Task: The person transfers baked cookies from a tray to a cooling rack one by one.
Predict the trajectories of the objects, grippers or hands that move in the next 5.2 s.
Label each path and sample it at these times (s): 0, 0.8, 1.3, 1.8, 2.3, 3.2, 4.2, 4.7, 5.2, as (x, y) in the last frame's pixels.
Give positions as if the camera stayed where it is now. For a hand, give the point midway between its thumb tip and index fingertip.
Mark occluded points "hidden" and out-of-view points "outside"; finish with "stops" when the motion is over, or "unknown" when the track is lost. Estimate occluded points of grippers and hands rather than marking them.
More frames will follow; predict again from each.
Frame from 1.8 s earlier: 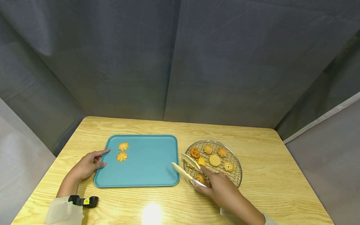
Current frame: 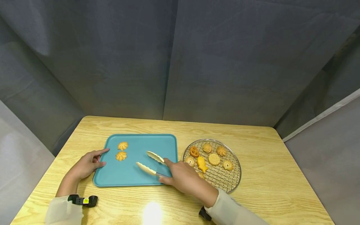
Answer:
metal tongs with cream tips: (161, 170) (149, 170) (143, 167) (139, 164) (137, 162) (138, 163) (147, 166) (153, 170) (161, 173)
golden swirl cookie: (121, 156) (121, 156) (121, 156) (121, 156) (121, 155) (122, 156) (130, 157) (135, 160) (143, 163)
right hand: (168, 166) (155, 167) (150, 165) (145, 162) (143, 161) (145, 162) (154, 164) (160, 168) (168, 172)

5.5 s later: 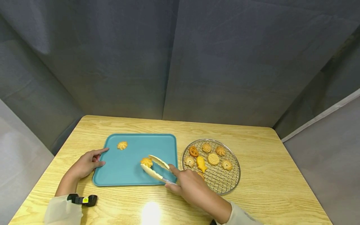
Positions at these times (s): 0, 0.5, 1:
metal tongs with cream tips: (165, 174) (175, 177) (185, 177)
golden swirl cookie: (147, 162) (157, 164) (167, 164)
right hand: (172, 172) (183, 174) (192, 177)

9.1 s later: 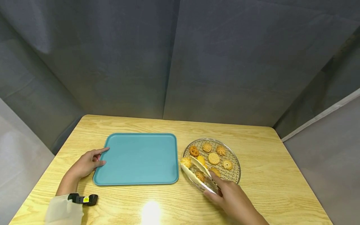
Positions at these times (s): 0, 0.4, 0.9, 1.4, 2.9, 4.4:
metal tongs with cream tips: (204, 178) (224, 183) (242, 191) (245, 193) (256, 170) (251, 166)
golden swirl cookie: (186, 162) (207, 166) (226, 172) (227, 177) stops
right hand: (210, 179) (230, 184) (249, 191) (252, 195) (260, 164) (255, 161)

